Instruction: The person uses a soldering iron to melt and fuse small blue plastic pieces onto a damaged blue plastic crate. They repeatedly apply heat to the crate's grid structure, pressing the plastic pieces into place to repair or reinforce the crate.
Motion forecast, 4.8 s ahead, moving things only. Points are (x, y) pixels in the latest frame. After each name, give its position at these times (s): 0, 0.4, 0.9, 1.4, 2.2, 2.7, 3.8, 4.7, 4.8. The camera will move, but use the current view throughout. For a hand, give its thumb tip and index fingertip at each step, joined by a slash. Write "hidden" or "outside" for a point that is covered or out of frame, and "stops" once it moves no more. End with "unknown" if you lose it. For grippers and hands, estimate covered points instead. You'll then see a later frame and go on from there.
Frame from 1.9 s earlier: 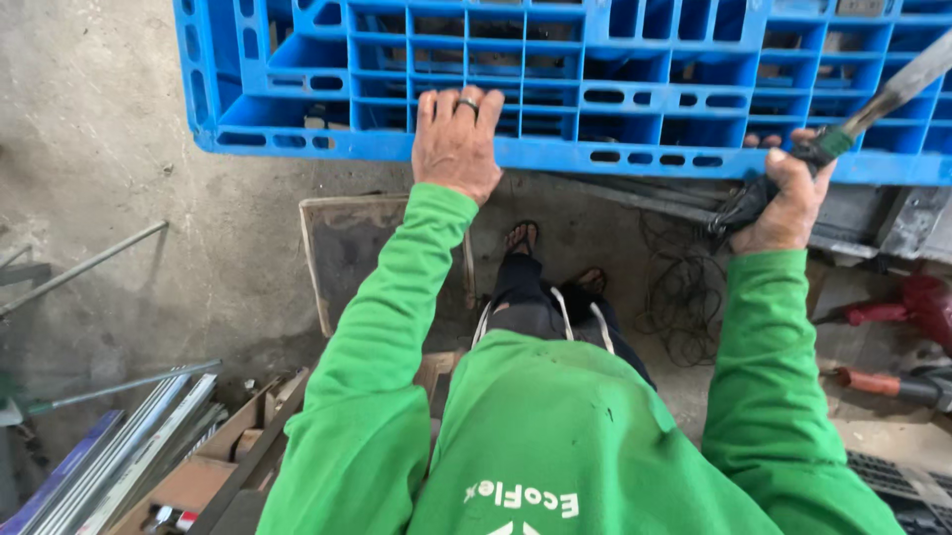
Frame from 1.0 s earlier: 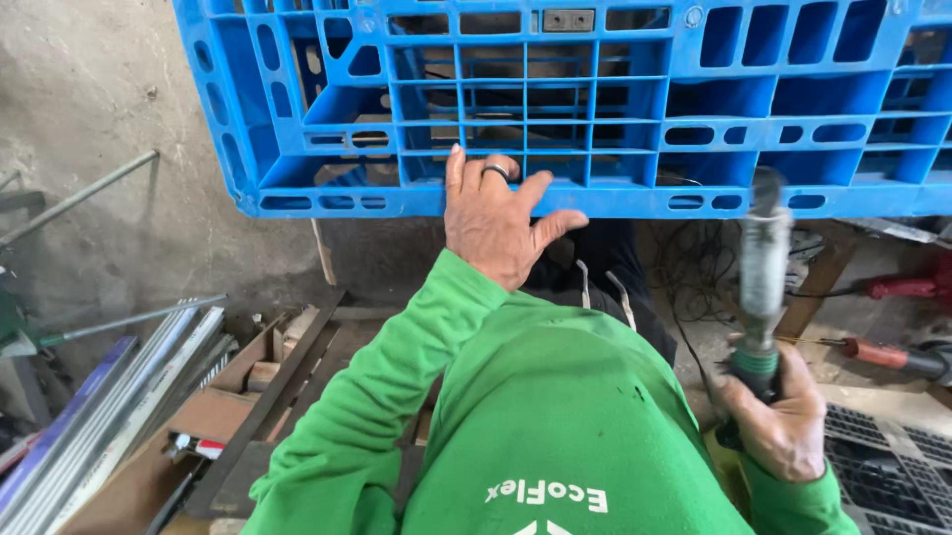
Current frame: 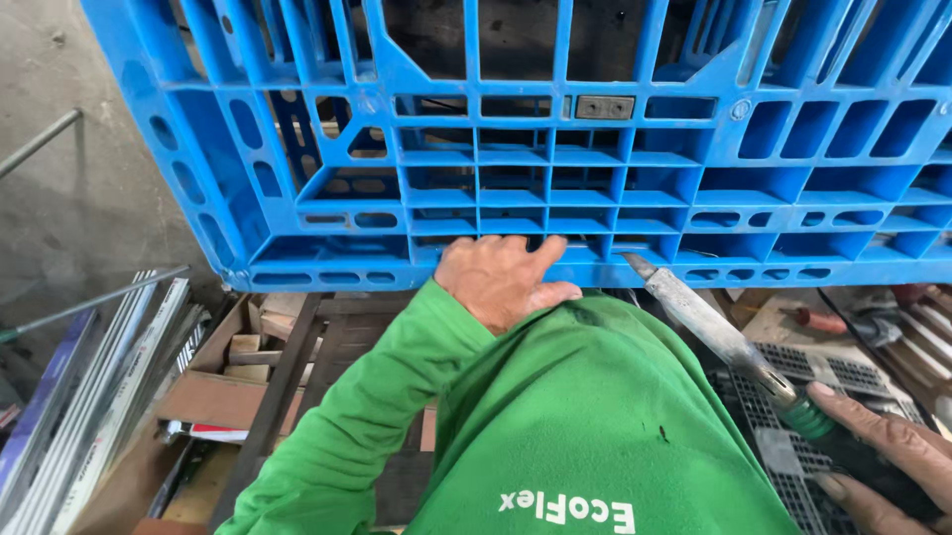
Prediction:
soldering iron with green and black handle: (779, 389) (770, 415) (739, 380) (716, 321) (708, 312) (703, 307) (707, 308) (768, 327) (763, 325)
left hand: (575, 299)/(552, 252) (572, 290)/(548, 240) (555, 289)/(564, 226) (550, 303)/(557, 252) (540, 295)/(547, 261) (608, 173)/(603, 91) (597, 164)/(589, 87) (603, 159)/(594, 78) (603, 161)/(593, 80)
right hand: (826, 481)/(821, 391) (791, 509)/(811, 422) (792, 487)/(772, 398) (782, 417)/(741, 315) unknown

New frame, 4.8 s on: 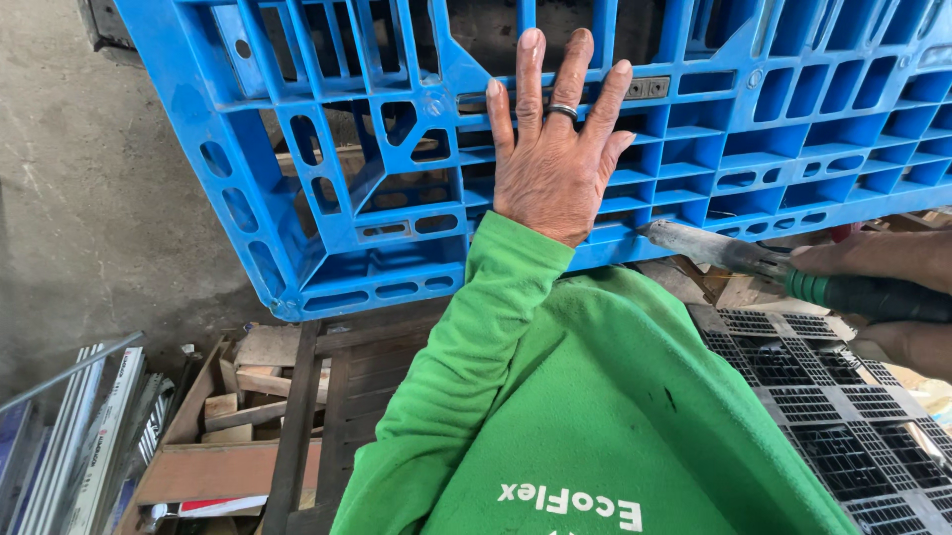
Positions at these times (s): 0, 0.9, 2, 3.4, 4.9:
soldering iron with green and black handle: (773, 269) (739, 258) (785, 279) (761, 365) (657, 351)
left hand: (635, 143)/(627, 71) (628, 138)/(621, 66) (635, 139)/(628, 70) (616, 272)/(617, 219) (604, 246)/(599, 224)
right hand: (842, 353)/(795, 263) (809, 337)/(748, 267) (844, 363)/(805, 278) (779, 431)/(772, 388) (661, 396)/(680, 351)

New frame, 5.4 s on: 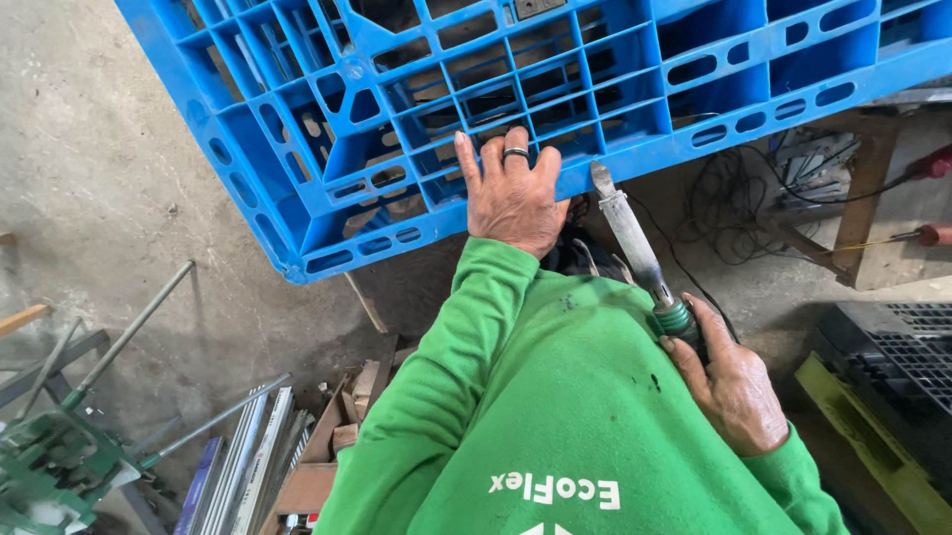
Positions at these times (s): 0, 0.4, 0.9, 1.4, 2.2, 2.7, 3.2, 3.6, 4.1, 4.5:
left hand: (570, 179)/(545, 168) (573, 185)/(544, 166) (567, 189)/(546, 167) (570, 196)/(548, 166) (557, 187)/(540, 157) (554, 185)/(544, 143) (555, 183)/(544, 143) (551, 171)/(541, 140) (540, 179)/(543, 139) (541, 169)/(541, 138)
right hand: (674, 344)/(691, 295) (681, 354)/(704, 312) (673, 349)/(696, 307) (671, 346)/(694, 299) (682, 352)/(693, 304) (698, 332)/(638, 329) (698, 334)/(639, 335) (698, 332)/(639, 332) (708, 331)/(648, 332) (705, 331)/(648, 332)

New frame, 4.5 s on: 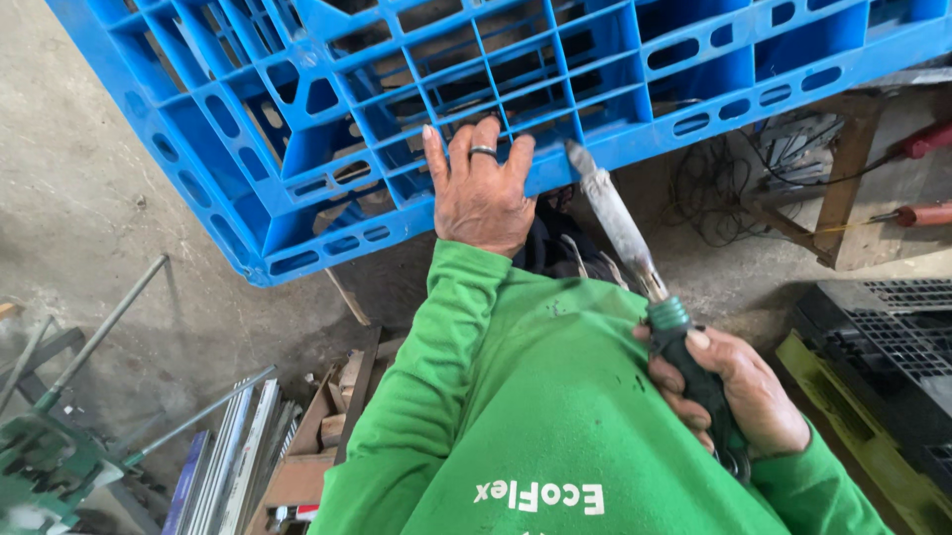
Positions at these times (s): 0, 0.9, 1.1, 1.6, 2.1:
soldering iron with green and black handle: (657, 290) (718, 270) (728, 252) (722, 259) (759, 267)
left hand: (525, 169)/(524, 138) (563, 206)/(541, 146) (570, 212)/(555, 151) (568, 141)/(553, 137) (705, 478)/(746, 397)
right hand: (696, 338)/(638, 336) (743, 332)/(692, 310) (753, 319)/(702, 290) (736, 335)/(708, 282) (904, 390)/(793, 338)

